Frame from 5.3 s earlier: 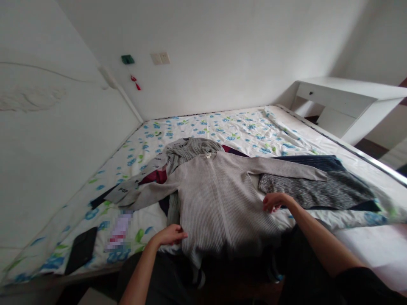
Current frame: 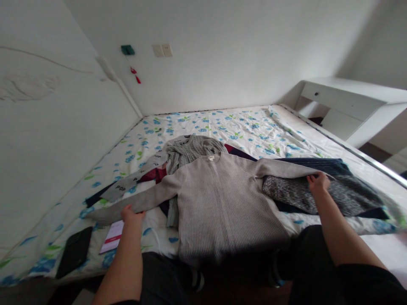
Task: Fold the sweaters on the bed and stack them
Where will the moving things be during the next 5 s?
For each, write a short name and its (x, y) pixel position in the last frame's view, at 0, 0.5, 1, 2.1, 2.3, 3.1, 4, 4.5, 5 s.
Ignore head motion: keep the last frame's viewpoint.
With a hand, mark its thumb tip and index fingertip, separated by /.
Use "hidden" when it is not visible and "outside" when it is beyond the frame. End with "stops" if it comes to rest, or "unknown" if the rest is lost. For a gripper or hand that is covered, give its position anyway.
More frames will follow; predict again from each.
right hand: (315, 172)/(318, 169) (209, 170)/(204, 158) (225, 205)/(219, 203) (232, 174)/(234, 176) (239, 175)/(239, 178) (236, 167)/(234, 163) (241, 172)/(242, 173) (246, 174)/(249, 176) (238, 168)/(241, 164)

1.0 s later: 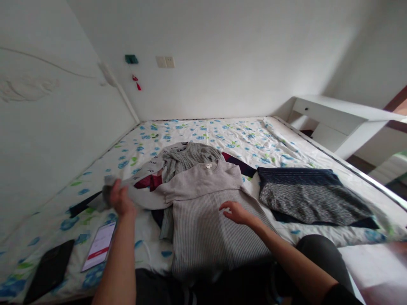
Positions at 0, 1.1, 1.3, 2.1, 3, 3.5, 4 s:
left hand: (139, 180)/(133, 171) (172, 200)/(174, 198) (170, 202)/(172, 200) (169, 207)/(169, 206) (173, 204)/(172, 203) (178, 198)/(171, 198) (182, 186)/(178, 186)
right hand: (224, 214)/(217, 212) (230, 182)/(233, 184) (237, 184)/(237, 186) (234, 175)/(233, 171) (240, 180)/(240, 182) (244, 183)/(247, 184) (236, 176)/(239, 173)

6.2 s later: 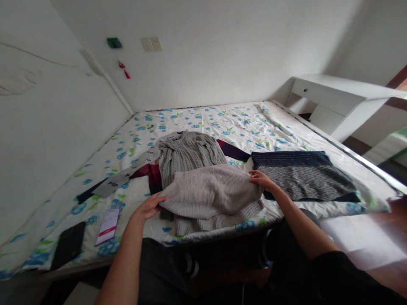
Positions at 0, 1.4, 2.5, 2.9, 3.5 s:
right hand: (249, 181)/(248, 174) (237, 206)/(237, 204) (246, 173)/(247, 172) (252, 193)/(253, 190) (255, 192)/(257, 192)

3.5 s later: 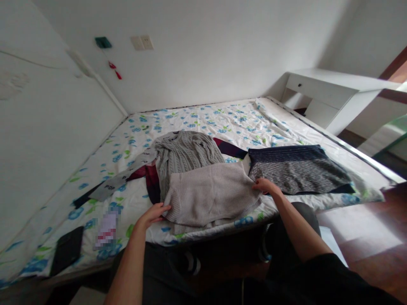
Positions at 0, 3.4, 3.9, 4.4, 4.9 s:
left hand: (178, 206)/(171, 206) (180, 226)/(183, 223) unknown

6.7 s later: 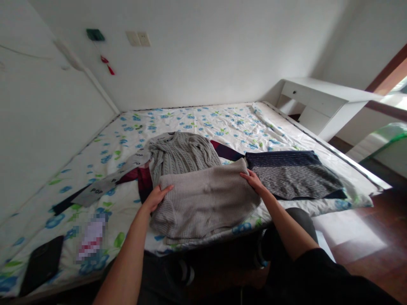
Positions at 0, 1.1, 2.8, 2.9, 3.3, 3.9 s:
light gray ribbed sweater: (205, 202) (293, 173) stops
gray cable-knit sweater: (182, 156) (182, 156) hidden hidden (203, 205) (204, 201)
left hand: (175, 185)/(172, 184) (237, 164)/(231, 159) (204, 212)/(203, 209) (194, 203)/(194, 199) (182, 177)/(183, 169) (191, 185)/(192, 186)

